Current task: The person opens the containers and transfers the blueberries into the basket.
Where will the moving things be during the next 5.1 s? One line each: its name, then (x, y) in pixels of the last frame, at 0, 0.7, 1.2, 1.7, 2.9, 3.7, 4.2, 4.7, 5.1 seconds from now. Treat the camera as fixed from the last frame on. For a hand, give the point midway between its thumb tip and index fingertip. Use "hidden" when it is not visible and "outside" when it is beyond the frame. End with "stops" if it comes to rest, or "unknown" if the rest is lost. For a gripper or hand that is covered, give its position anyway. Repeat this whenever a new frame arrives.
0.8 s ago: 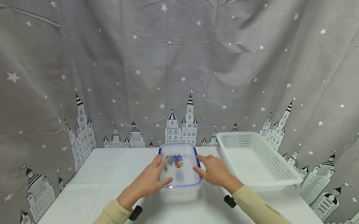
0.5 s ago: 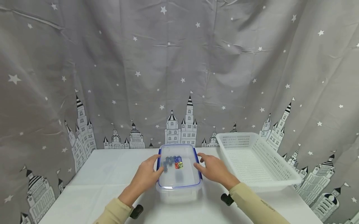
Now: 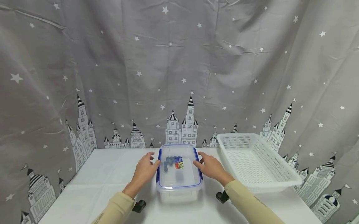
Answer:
left hand: (150, 156) (151, 158) (151, 159) (151, 159) (146, 162) (155, 158) stops

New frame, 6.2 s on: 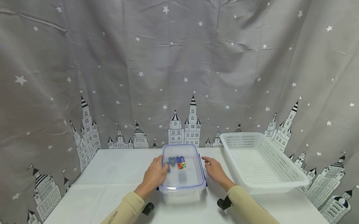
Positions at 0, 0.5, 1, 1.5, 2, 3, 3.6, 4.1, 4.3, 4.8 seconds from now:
clear plastic lid with blue rim and label: (181, 166) (181, 166) (181, 165) (181, 164) (182, 161) (184, 155) (181, 153) (174, 153) (171, 154) (160, 156)
left hand: (158, 159) (157, 161) (159, 162) (160, 160) (160, 155) (160, 148) (156, 145) (149, 148) (144, 150) (134, 151)
right hand: (197, 160) (191, 160) (189, 162) (190, 159) (191, 156) (193, 147) (188, 149) (185, 147) (182, 147) (170, 151)

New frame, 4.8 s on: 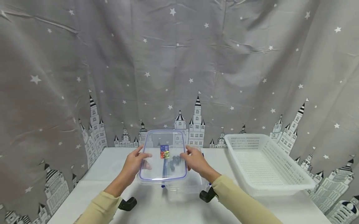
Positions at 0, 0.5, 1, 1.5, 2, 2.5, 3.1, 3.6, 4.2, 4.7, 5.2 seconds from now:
clear plastic lid with blue rim and label: (164, 154) (155, 157) (146, 159) (139, 162) (134, 164) (130, 168) (129, 171) (128, 173) (127, 176) stops
left hand: (139, 149) (131, 151) (122, 154) (115, 158) (111, 160) (107, 163) (106, 167) (105, 171) (105, 173) stops
right hand: (175, 150) (166, 154) (157, 157) (150, 160) (147, 163) (143, 167) (139, 172) (138, 173) (138, 175) stops

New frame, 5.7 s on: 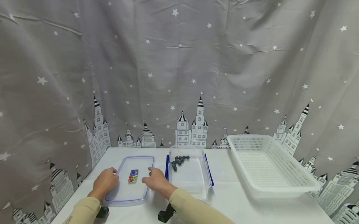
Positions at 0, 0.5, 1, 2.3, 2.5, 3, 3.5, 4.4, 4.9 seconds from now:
left hand: (109, 174) (122, 167) (137, 162) (160, 160) (161, 160) (164, 161) (167, 161) (168, 162) (168, 164)
right hand: (139, 173) (146, 168) (160, 164) (193, 157) (195, 159) (198, 161) (200, 161) (199, 156) (193, 150)

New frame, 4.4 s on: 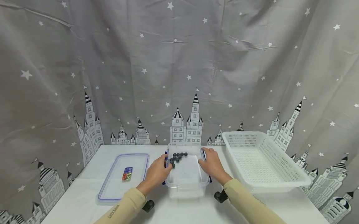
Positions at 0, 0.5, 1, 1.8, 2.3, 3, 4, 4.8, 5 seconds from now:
left hand: (163, 159) (163, 162) (162, 165) stops
right hand: (194, 153) (188, 147) (182, 144) (173, 148) (171, 155) (169, 162) (168, 165) stops

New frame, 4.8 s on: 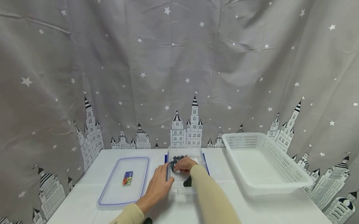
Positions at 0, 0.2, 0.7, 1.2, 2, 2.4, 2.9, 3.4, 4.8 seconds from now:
blueberry: (173, 170) (173, 170) (173, 170) (173, 169) (178, 158) (183, 151) (193, 145) (207, 142) (242, 148)
right hand: (168, 169) (168, 169) (168, 169) (169, 168) (172, 157) (177, 151) (187, 145) (202, 141) (237, 149)

